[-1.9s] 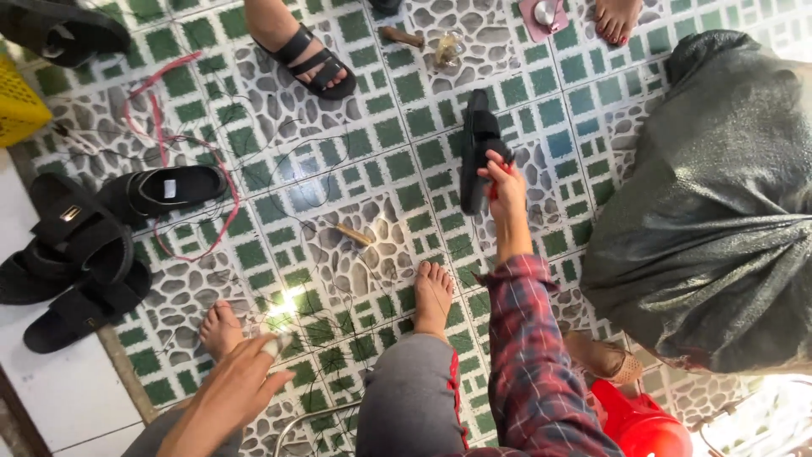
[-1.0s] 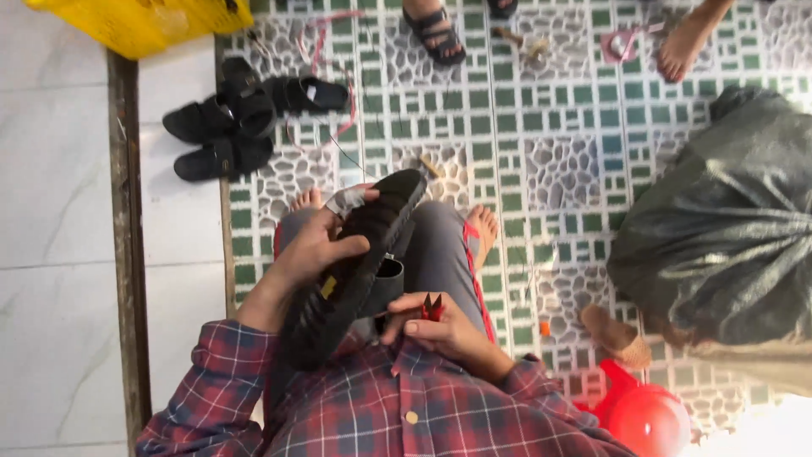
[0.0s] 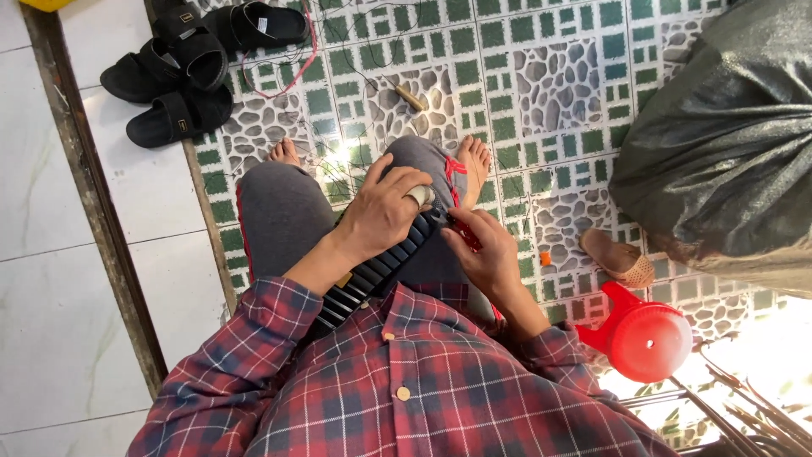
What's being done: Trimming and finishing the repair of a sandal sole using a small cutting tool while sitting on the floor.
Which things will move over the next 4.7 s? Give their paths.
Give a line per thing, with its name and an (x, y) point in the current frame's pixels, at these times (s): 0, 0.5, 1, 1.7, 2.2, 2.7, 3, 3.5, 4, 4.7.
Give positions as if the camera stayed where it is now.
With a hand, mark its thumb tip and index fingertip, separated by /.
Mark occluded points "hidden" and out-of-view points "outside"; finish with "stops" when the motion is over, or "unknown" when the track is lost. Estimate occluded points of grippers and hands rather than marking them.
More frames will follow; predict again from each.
black two-strap sandal: (378, 264) (378, 261) (369, 263) (363, 258) (365, 252) (369, 249) (390, 277) (368, 255) (349, 261) (346, 257)
red thread snips: (462, 231) (462, 227) (445, 219) (534, 210) (600, 203) (413, 172) (458, 237) (473, 242) (335, 226) (368, 224)
left hand: (428, 200)/(418, 202) (439, 206)/(424, 201) (434, 206)/(423, 202) (366, 152)/(364, 144) (307, 274)/(306, 268) (325, 281)/(307, 289) (332, 278)/(320, 286) (307, 205)/(305, 209) (291, 198)/(285, 199) (295, 193)/(291, 193)
right hand: (443, 230)/(450, 209) (443, 225)/(448, 209) (437, 221)/(442, 206) (484, 215)/(486, 198) (612, 170)/(612, 166) (388, 187)/(398, 164) (429, 252)/(441, 227) (461, 251)/(460, 232) (333, 238)/(326, 205) (317, 215)/(318, 197)

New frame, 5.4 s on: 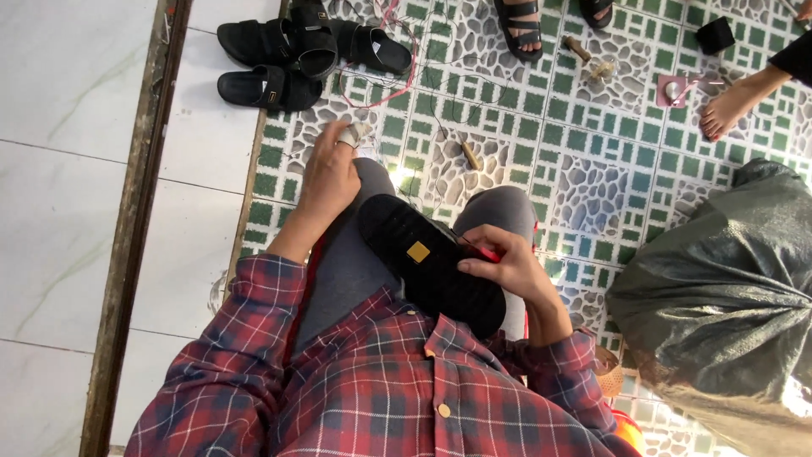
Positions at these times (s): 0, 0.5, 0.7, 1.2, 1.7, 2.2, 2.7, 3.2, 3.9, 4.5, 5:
black two-strap sandal: (434, 267) (449, 272) (442, 282) (356, 138) (324, 62) (321, 76) (313, 70) (318, 79) (339, 95) stops
red thread snips: (477, 251) (507, 255) (488, 250) (566, 216) (523, 196) (536, 239) (531, 227) (522, 224) (517, 231) (510, 270) (504, 298)
left hand: (353, 148)/(358, 140) (390, 253)/(405, 260) (395, 274)/(411, 265) (304, 161)/(279, 139) (286, 77)/(277, 72) (287, 89)/(282, 87) (273, 71)/(264, 64) (277, 81)/(273, 77) (288, 86)/(283, 70) (365, 173)/(358, 169) (368, 181)/(358, 178)
right hand: (457, 265)/(459, 238) (479, 278)/(482, 251) (465, 264)/(460, 248) (551, 215)/(538, 207) (520, 198)/(514, 179) (531, 240)/(520, 220) (524, 231)/(516, 211) (518, 225)/(509, 210) (513, 231)/(506, 215) (512, 226)/(517, 225) (504, 201)/(506, 212)

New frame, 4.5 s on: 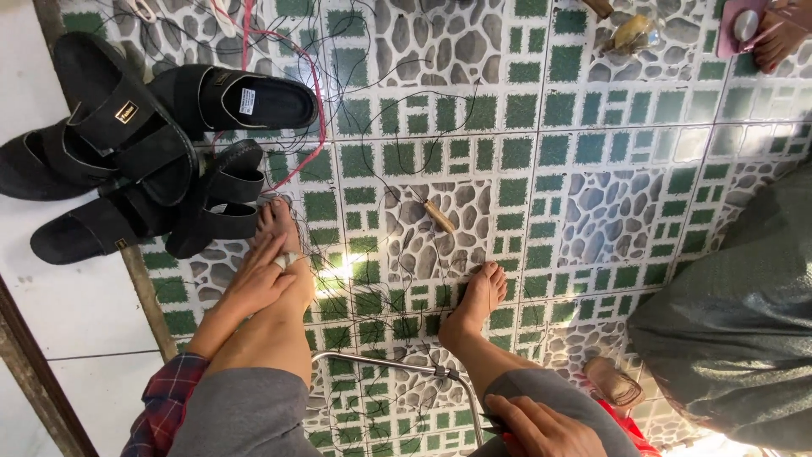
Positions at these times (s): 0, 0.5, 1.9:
left hand: (296, 277)/(288, 261) (304, 284)/(293, 270) (305, 272)/(289, 278)
right hand: (502, 353)/(509, 332) (489, 275)/(495, 274) (492, 268)/(504, 264)

